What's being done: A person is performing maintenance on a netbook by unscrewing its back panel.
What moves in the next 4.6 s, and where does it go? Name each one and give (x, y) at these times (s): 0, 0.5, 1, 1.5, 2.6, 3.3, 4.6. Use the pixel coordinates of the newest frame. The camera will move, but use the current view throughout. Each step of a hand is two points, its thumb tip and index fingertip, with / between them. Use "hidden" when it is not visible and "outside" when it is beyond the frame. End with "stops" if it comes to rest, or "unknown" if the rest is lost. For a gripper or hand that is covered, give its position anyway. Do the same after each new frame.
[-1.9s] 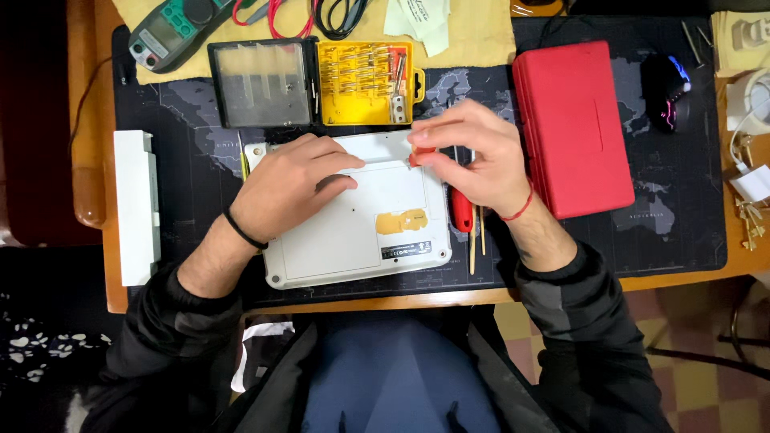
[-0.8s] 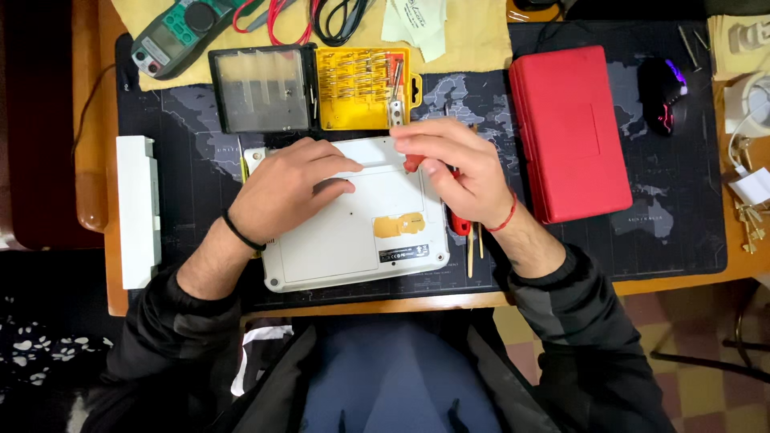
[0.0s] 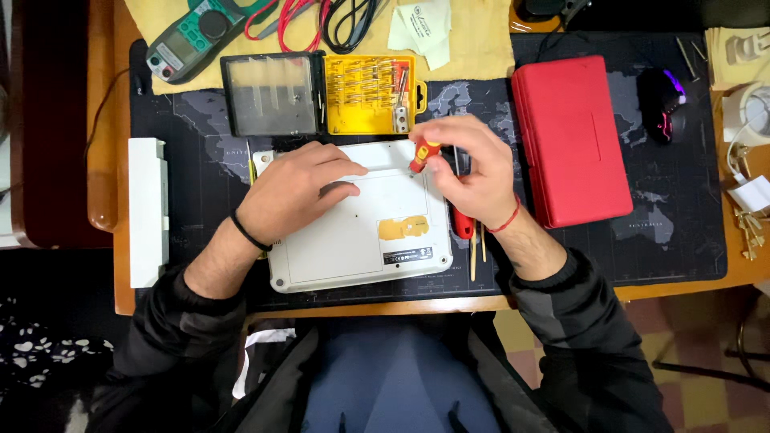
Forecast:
right hand: (426, 153)/(422, 131) (421, 154)/(419, 141) (414, 160)/(423, 142) (418, 158)/(421, 138) (430, 159)/(414, 159) (414, 170)/(422, 154) (414, 166)/(420, 145)

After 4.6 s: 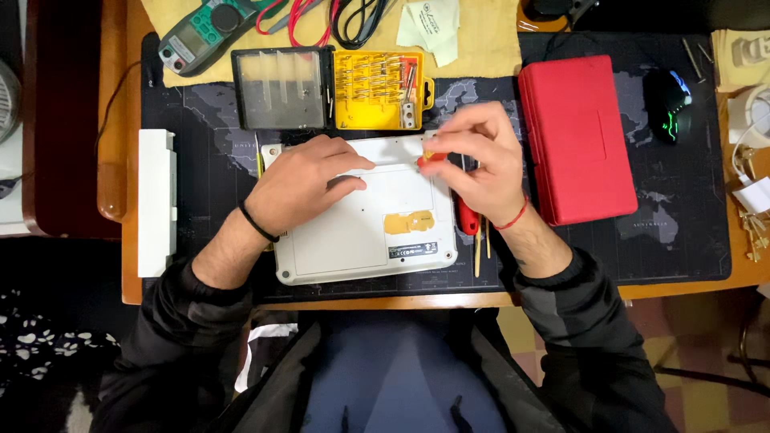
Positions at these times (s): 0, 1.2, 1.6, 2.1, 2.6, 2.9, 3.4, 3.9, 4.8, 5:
red and yellow precision screwdriver: (431, 156) (430, 154) (434, 154) (433, 153) (434, 149) (435, 151) (448, 131) (434, 136) stops
left hand: (367, 180)/(368, 168) (367, 180)/(369, 167) (367, 180)/(367, 168) (367, 181)/(369, 168) (365, 180)/(370, 167) (367, 180)/(369, 166) (366, 177)/(370, 162) (377, 182)/(379, 169) (293, 74)/(293, 95) (297, 67)/(311, 66)
right hand: (422, 160)/(428, 140) (422, 160)/(425, 137) (425, 157)/(433, 136) (426, 154)/(431, 135) (431, 147)/(433, 125) (425, 154)/(429, 135) (452, 127)/(466, 107) (449, 130)/(467, 113) stops

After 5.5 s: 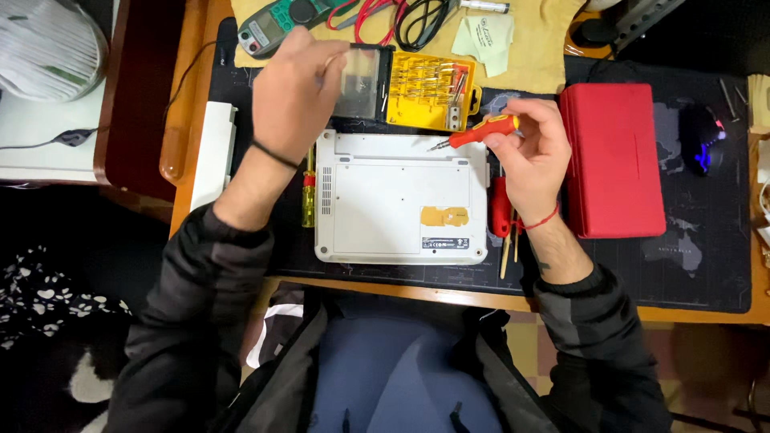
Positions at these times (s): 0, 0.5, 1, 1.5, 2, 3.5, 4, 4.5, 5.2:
red and yellow precision screwdriver: (480, 132) (404, 144) (358, 131) (356, 137) (349, 143) (335, 149) (332, 149) (329, 148) (336, 154)
left hand: (335, 59)/(348, 51) (316, 162)/(325, 154) (319, 168)/(324, 167) (319, 168)/(323, 169) (320, 169)/(323, 171) (320, 170)/(323, 165) stops
right hand: (489, 133)/(510, 106) (412, 149)/(420, 112) (365, 132)/(358, 103) (367, 139)/(357, 109) (360, 145)/(344, 117) (327, 157)/(322, 133) (333, 148)/(325, 136) (334, 144)/(319, 133) (330, 155)/(324, 140)

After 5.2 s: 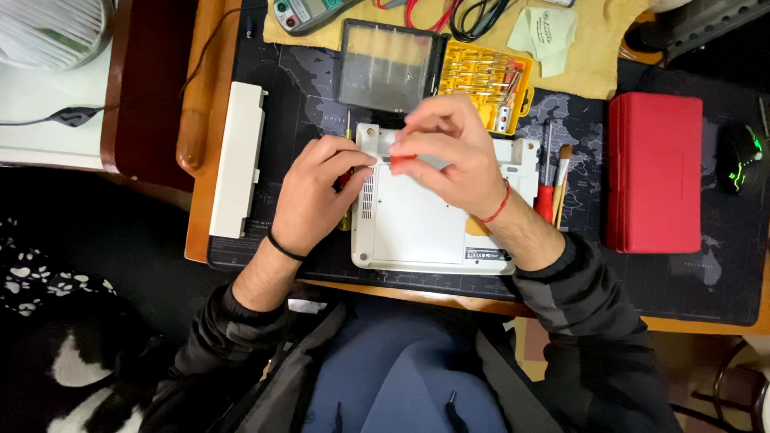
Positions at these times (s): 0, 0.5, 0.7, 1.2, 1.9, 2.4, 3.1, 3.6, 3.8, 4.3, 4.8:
right hand: (391, 157)/(391, 143) (395, 157)/(392, 143) (404, 149)/(387, 135) (404, 146)/(381, 135) (396, 149)/(389, 134) (409, 141)/(386, 129) (395, 153)/(390, 131) (400, 152)/(393, 137) (405, 151)/(388, 144) (391, 161)/(390, 142) (393, 159)/(391, 141)

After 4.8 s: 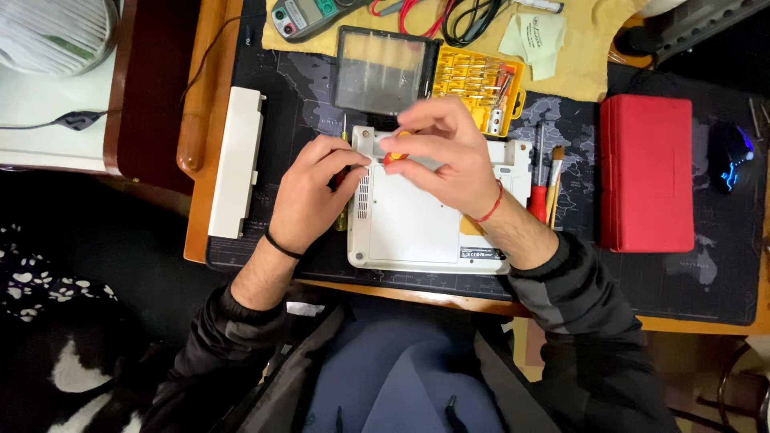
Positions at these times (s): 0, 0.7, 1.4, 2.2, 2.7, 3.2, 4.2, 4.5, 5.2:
red and yellow precision screwdriver: (397, 152) (401, 145) (396, 149) (402, 147) (396, 151) (399, 147) (486, 112) (510, 127) (527, 129)
left hand: (360, 164)/(365, 161) (358, 166)/(366, 162) (360, 167)/(367, 162) (361, 167)/(366, 161) (359, 165)/(367, 161) (360, 163)/(366, 161) (376, 174)/(381, 169) (426, 188)/(436, 175) (474, 172)/(468, 163)
right hand: (387, 159)/(385, 141) (398, 149)/(393, 124) (397, 149)/(387, 132) (407, 143)/(384, 128) (403, 149)/(382, 135) (395, 153)/(391, 129) (495, 106)/(512, 77) (525, 118)/(541, 96) (538, 123)/(557, 103)

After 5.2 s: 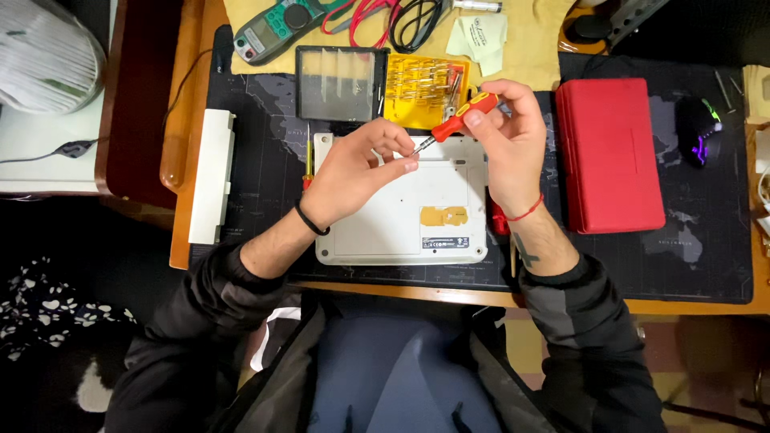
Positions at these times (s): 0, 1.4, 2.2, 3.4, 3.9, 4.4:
red and yellow precision screwdriver: (461, 118) (452, 125) (452, 123) (413, 146) (439, 119) (422, 110)
left hand: (415, 162)/(408, 154) (355, 65)/(356, 77) (345, 84)/(344, 92) (408, 151)/(410, 133) (340, 152)/(343, 141) (339, 157)/(340, 152)
right hand: (469, 111)/(484, 91) (458, 123)/(473, 100) (458, 122)/(479, 109) (418, 158)/(417, 137) (446, 125)/(445, 112) (430, 111)/(431, 101)

